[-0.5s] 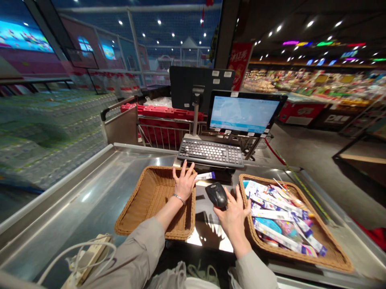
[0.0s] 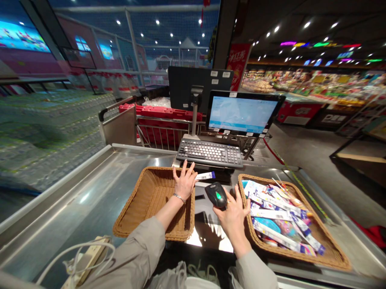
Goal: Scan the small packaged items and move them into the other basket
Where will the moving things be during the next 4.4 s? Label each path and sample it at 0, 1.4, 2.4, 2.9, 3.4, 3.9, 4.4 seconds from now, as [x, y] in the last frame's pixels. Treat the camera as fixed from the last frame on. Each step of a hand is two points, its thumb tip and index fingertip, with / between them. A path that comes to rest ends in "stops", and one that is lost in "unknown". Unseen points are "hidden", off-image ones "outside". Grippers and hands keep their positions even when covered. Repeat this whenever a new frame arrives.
black handheld barcode scanner: [216, 195] [241, 199] [282, 218] [302, 232] [302, 231] [261, 204] [226, 193]
white and purple snack packet: [205, 176] [229, 176] [266, 192] [284, 197] hidden hidden hidden
left hand: [198, 179]/[198, 174] [221, 179]/[221, 173] [258, 193]/[258, 189] [277, 198]/[277, 195] [283, 199]/[286, 188] [241, 183]/[240, 171] [203, 183]/[200, 171]
right hand: [218, 203]/[218, 195] [241, 205]/[244, 199] [278, 222]/[287, 220] [298, 237]/[301, 238] [297, 236]/[301, 236] [259, 210]/[263, 206] [226, 201]/[228, 194]

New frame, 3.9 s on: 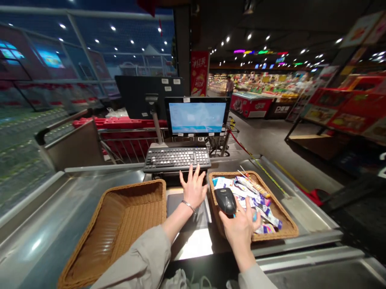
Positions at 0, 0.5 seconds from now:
black handheld barcode scanner: [226, 201] [194, 199]
left hand: [207, 184]/[206, 173] [171, 194]/[167, 182]
right hand: [224, 208]/[228, 202] [195, 207]/[197, 199]

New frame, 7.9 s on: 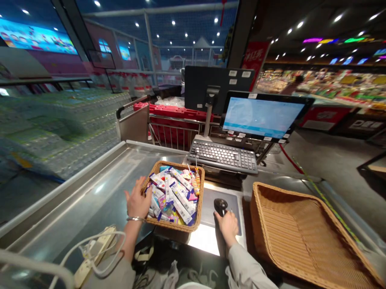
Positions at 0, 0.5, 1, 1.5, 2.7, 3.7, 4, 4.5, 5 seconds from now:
black handheld barcode scanner: [221, 207] [224, 202] [227, 197] [220, 205] [229, 213] [222, 207] [227, 192] [224, 182] [214, 184]
white and purple snack packet: hidden hidden hidden hidden hidden hidden [183, 184] [191, 173] [197, 171]
left hand: [150, 187]/[146, 178] [181, 181]/[183, 178] [182, 182]/[183, 178] [182, 183]/[184, 180] [181, 183]/[183, 179] [183, 186]/[183, 183] [181, 183]/[181, 182] [184, 173]/[185, 170] [189, 173]/[191, 170]

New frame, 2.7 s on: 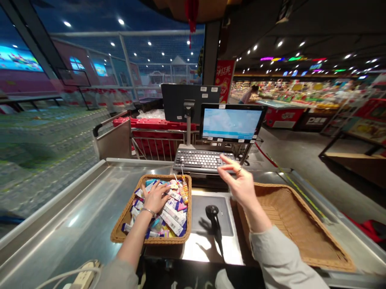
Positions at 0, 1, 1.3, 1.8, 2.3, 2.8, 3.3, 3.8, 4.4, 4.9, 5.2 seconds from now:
black handheld barcode scanner: [212, 214] [213, 212] [214, 196] [209, 186] [200, 190] [195, 192] [194, 193] [194, 193] [203, 193] [225, 193] [241, 196]
white and purple snack packet: hidden hidden [171, 195] [178, 182] [183, 180] [184, 180] [185, 181] [185, 181] [192, 180] [211, 180] [225, 184]
left hand: [168, 195]/[171, 190] [171, 197]/[171, 194] [169, 194]/[168, 193] [170, 183]/[171, 181] [176, 183]/[177, 179] [177, 184]/[178, 180] [178, 185]/[179, 180] [178, 185]/[179, 181] [186, 183]/[187, 179] [204, 183]/[204, 178] [218, 186]/[218, 181]
right hand: [220, 171]/[219, 171] [214, 219]/[215, 215] [215, 204]/[217, 198] [209, 195]/[210, 191] [201, 199]/[202, 194] [199, 204]/[201, 199] [199, 205]/[199, 199] [199, 206]/[200, 200] [208, 206]/[208, 197] [230, 206]/[230, 201] [243, 208]/[245, 205]

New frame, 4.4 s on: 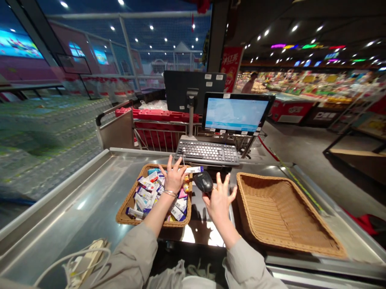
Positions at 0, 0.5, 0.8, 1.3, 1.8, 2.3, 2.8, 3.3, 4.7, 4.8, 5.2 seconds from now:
black handheld barcode scanner: [203, 182] [226, 183] [241, 187] [264, 194] [287, 203] [291, 204] [265, 189] [236, 182] [219, 185] stops
white and purple snack packet: [193, 170] [212, 171] [224, 175] [243, 183] [259, 197] [254, 210] stops
left hand: [187, 173]/[188, 168] [205, 173]/[205, 168] [218, 176]/[219, 171] [239, 182]/[239, 179] [255, 192]/[257, 189] [252, 189]/[262, 181] [228, 185]/[231, 172] [194, 180]/[196, 169] [182, 187]/[181, 182] [182, 188]/[180, 183] [179, 188]/[179, 186]
right hand: [207, 194]/[208, 187] [229, 195]/[230, 191] [242, 198]/[244, 195] [264, 204]/[266, 205] [287, 212]/[288, 215] [289, 213]/[291, 216] [262, 197]/[265, 196] [235, 191]/[239, 189] [220, 194]/[222, 195] [220, 194]/[222, 194] [217, 194]/[219, 193]

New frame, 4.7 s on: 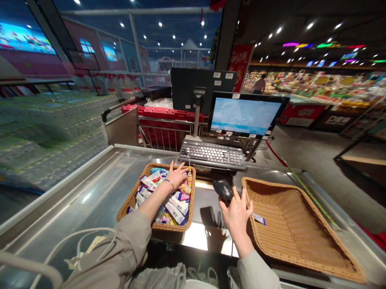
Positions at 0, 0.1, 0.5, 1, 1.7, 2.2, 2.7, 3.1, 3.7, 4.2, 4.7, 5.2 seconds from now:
black handheld barcode scanner: [223, 190] [223, 190] [220, 190] [219, 188] [217, 183] [214, 184] [219, 182] [222, 181] [221, 181] [227, 182] [245, 187] [268, 197]
yellow spiral lollipop: [186, 187] [186, 187] [184, 188] [186, 175] [195, 167] [200, 166] [209, 164] [211, 162] [211, 163] [214, 163] [228, 168] [245, 177]
left hand: [184, 189]/[184, 183] [184, 190]/[183, 184] [181, 190]/[181, 187] [185, 176]/[181, 177] [195, 169]/[193, 171] [201, 169]/[198, 172] [208, 168]/[206, 171] [210, 167]/[207, 171] [210, 166]/[208, 171] [213, 167]/[210, 171] [226, 171]/[222, 175] [243, 179]/[237, 181]
right hand: [224, 200]/[226, 200] [224, 200]/[226, 200] [221, 199]/[223, 199] [221, 198]/[223, 197] [220, 194]/[220, 187] [218, 195]/[217, 189] [223, 192]/[223, 189] [225, 192]/[225, 188] [224, 193]/[224, 187] [229, 193]/[231, 186] [246, 196]/[248, 193] [268, 206]/[272, 203]

